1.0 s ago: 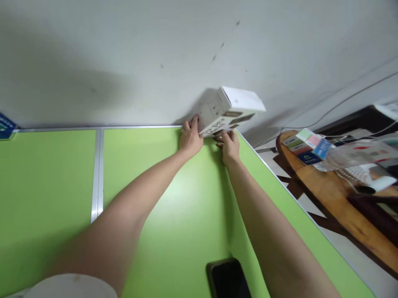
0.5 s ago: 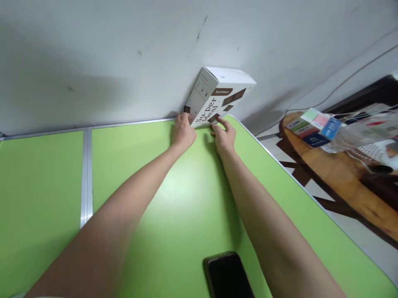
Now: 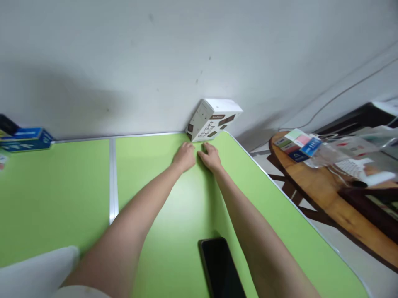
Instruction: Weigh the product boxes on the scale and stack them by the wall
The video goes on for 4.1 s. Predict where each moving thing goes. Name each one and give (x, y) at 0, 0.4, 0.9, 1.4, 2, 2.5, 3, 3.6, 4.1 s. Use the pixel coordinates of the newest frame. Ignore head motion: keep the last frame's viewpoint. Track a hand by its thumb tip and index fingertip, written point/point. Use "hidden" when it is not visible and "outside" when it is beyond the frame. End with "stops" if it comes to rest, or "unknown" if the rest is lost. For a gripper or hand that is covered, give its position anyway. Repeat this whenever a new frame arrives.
dark green canister: hidden outside outside outside hidden outside outside (178, 238) (236, 153)
left hand: (191, 155)/(197, 149) (159, 268)/(161, 255) unknown
right hand: (198, 152)/(199, 143) (162, 244)/(147, 234) unknown

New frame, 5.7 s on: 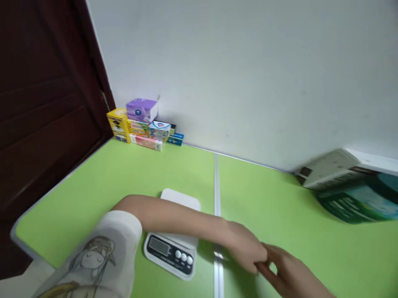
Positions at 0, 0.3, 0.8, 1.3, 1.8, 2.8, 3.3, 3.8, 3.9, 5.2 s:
purple tissue pack: (142, 110) (142, 110) (142, 110) (153, 108) (180, 200) (263, 238) outside outside outside outside
left hand: (254, 269)/(246, 263) (177, 249)/(163, 238) (133, 123)/(127, 108) (139, 126)/(137, 104) (145, 236)/(152, 195) (236, 278)/(225, 220) (392, 283)/(368, 213) (384, 178)/(381, 153) (375, 182)/(375, 156) (168, 192)/(169, 193)
right hand: (263, 253)/(265, 260) (176, 248)/(178, 240) (150, 130)/(155, 123) (153, 123)/(156, 108) (183, 240)/(202, 208) (319, 278)/(295, 244) outside outside outside (168, 181)/(167, 179)

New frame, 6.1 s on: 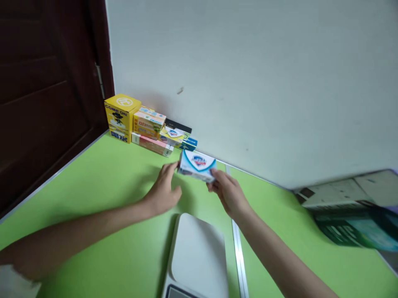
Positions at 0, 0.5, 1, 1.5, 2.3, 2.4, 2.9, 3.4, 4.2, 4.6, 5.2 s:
white and blue soap box: (198, 165) (206, 248) (235, 261) (309, 255) (299, 190) (300, 190) (289, 190) stops
white and yellow soap box: (173, 134) (173, 134) (173, 134) (173, 134) (173, 134) (173, 134) (173, 134) (173, 134) (188, 166) (206, 242) (228, 241)
left hand: (178, 188)/(179, 163) (172, 268)/(176, 220) (221, 267)/(223, 239) (302, 259)/(313, 244) (291, 193)/(295, 182) (290, 193)/(295, 182) (282, 236)/(287, 225) (191, 204)/(193, 205) (178, 174)/(182, 151) (188, 255)/(201, 220) (223, 254)/(225, 231)
right hand: (209, 169)/(205, 173) (232, 266)/(229, 229) outside/(262, 250) (337, 289)/(338, 261) (293, 203)/(303, 195) (292, 203)/(302, 195) (275, 237)/(264, 229) (195, 216)/(186, 215) (201, 170)/(198, 173) (227, 255)/(218, 232) (256, 275)/(251, 238)

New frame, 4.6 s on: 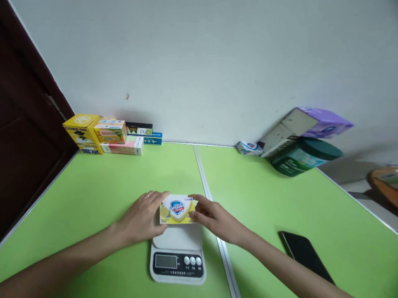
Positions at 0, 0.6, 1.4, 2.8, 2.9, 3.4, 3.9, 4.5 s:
white and yellow soap box: (178, 209) (190, 201) (261, 144) (257, 144) stops
orange and yellow soap pack: (111, 131) (111, 131) (111, 131) (111, 131) (111, 131) (112, 132) (122, 137) (179, 216)
left hand: (164, 223)/(169, 194) (187, 211)/(188, 194) (254, 150)/(250, 135) (177, 230)/(177, 225) (164, 217)/(163, 215) (139, 173)/(143, 176) (133, 170)/(137, 171) (162, 230)/(159, 195)
right hand: (190, 210)/(187, 199) (214, 217)/(205, 191) (265, 154)/(272, 150) (178, 234)/(176, 243) (162, 220)/(161, 229) (120, 140)/(120, 126) (123, 142)/(125, 126) (190, 232)/(186, 198)

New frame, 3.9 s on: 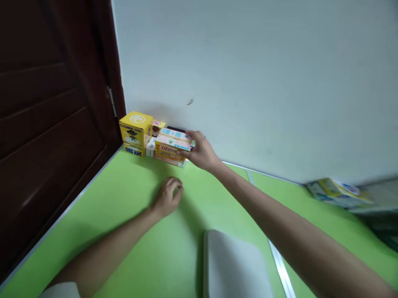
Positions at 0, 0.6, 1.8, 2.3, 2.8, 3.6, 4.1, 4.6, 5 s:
orange and yellow soap pack: (173, 145) (264, 293) (337, 199) (322, 182) (312, 182) stops
long pink toothpaste box: (168, 161) (168, 161) (168, 161) (168, 161) (168, 161) (168, 161) (167, 154) (181, 169) (239, 261)
left hand: (179, 186)/(182, 188) outside/(224, 240) (330, 211)/(323, 186) (304, 186)/(302, 176) (310, 196)/(314, 190) outside (170, 166)/(173, 149) (165, 170)/(169, 156) (202, 260)/(208, 241)
right hand: (176, 152)/(181, 133) outside/(282, 270) (359, 215)/(352, 203) (327, 203)/(339, 193) (319, 210)/(317, 193) unknown

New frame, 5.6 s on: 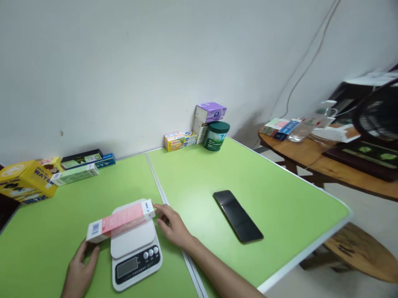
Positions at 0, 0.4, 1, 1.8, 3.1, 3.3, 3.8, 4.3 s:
long pink toothpaste box: (121, 221) (122, 219) (123, 222) (183, 130) stops
long light green toothpaste box: (75, 174) (75, 174) (75, 174) (75, 174) (75, 174) (75, 174) (85, 177) (114, 193)
left hand: (102, 245)/(97, 236) (102, 245)/(98, 236) (101, 240)/(96, 230) (174, 134)/(172, 129) (110, 204)/(121, 191) (89, 190)/(92, 175) (88, 185)/(87, 174) (95, 210)/(96, 200)
right hand: (160, 221)/(152, 206) (159, 220)/(152, 207) (160, 220)/(154, 205) (189, 135)/(191, 126) (122, 208)/(111, 204) (111, 188)/(106, 181) (99, 176)/(97, 169) (130, 187)/(128, 183)

